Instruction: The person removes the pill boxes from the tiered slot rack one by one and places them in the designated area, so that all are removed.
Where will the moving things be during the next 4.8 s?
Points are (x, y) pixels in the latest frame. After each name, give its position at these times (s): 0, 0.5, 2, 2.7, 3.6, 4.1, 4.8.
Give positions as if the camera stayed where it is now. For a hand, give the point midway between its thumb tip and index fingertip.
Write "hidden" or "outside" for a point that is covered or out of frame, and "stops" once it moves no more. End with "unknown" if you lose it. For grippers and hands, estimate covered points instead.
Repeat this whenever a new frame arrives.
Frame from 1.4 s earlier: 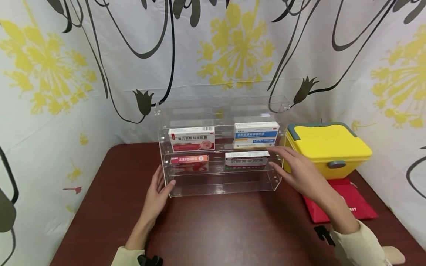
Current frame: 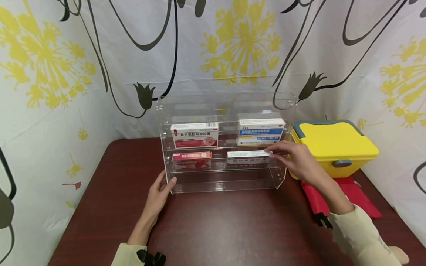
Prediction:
white, green and pink pill box: (249, 159) (249, 157) (255, 144) (257, 169) (260, 213) (258, 209) (259, 209)
right hand: (273, 155) (272, 152) (283, 139) (287, 159) (282, 198) (278, 195) (278, 195)

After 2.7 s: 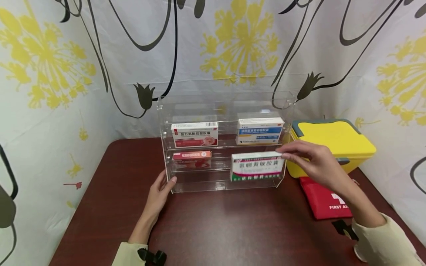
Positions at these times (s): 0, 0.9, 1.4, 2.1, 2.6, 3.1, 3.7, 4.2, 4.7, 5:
white, green and pink pill box: (257, 167) (260, 211) (259, 207) stops
right hand: (286, 158) (281, 197) (277, 194) (277, 194) (281, 192) (264, 187) (222, 157) (212, 155) (208, 156) (206, 156)

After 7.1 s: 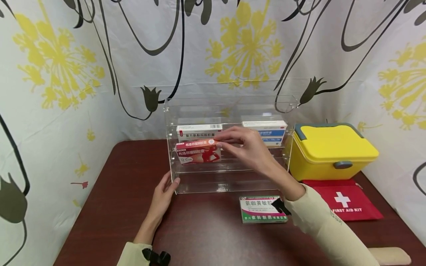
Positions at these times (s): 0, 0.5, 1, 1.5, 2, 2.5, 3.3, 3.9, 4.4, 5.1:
red and orange pill box: (198, 152) (201, 175) (204, 200) (206, 211) (209, 215) (212, 216) (213, 213) stops
right hand: (220, 143) (224, 162) (224, 184) (226, 193) (228, 198) (229, 200) (229, 198) (227, 197) (228, 197) (255, 178)

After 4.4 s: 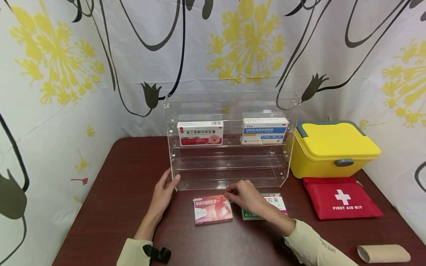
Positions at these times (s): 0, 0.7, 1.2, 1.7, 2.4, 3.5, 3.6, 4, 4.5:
right hand: (228, 195) (256, 176) (287, 140) (291, 126) (286, 129) (288, 127) (287, 126) (284, 126) (284, 122)

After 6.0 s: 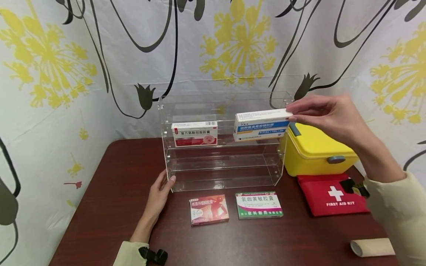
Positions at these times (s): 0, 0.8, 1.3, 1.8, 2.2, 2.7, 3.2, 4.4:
white and blue pill box: (262, 125) (265, 155) (262, 179) (258, 197) (260, 207) (265, 225) (268, 243) (270, 242)
right hand: (296, 115) (298, 144) (295, 167) (289, 185) (288, 193) (289, 205) (287, 219) (287, 224)

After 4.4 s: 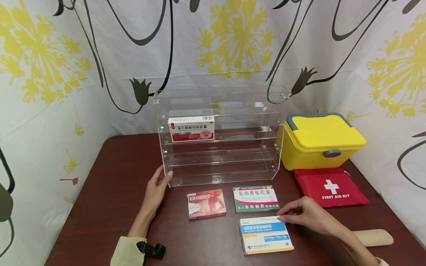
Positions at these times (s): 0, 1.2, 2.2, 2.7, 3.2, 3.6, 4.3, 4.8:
right hand: (283, 217) (260, 185) (228, 123) (225, 121) (223, 123) (222, 124) (218, 121) (216, 123)

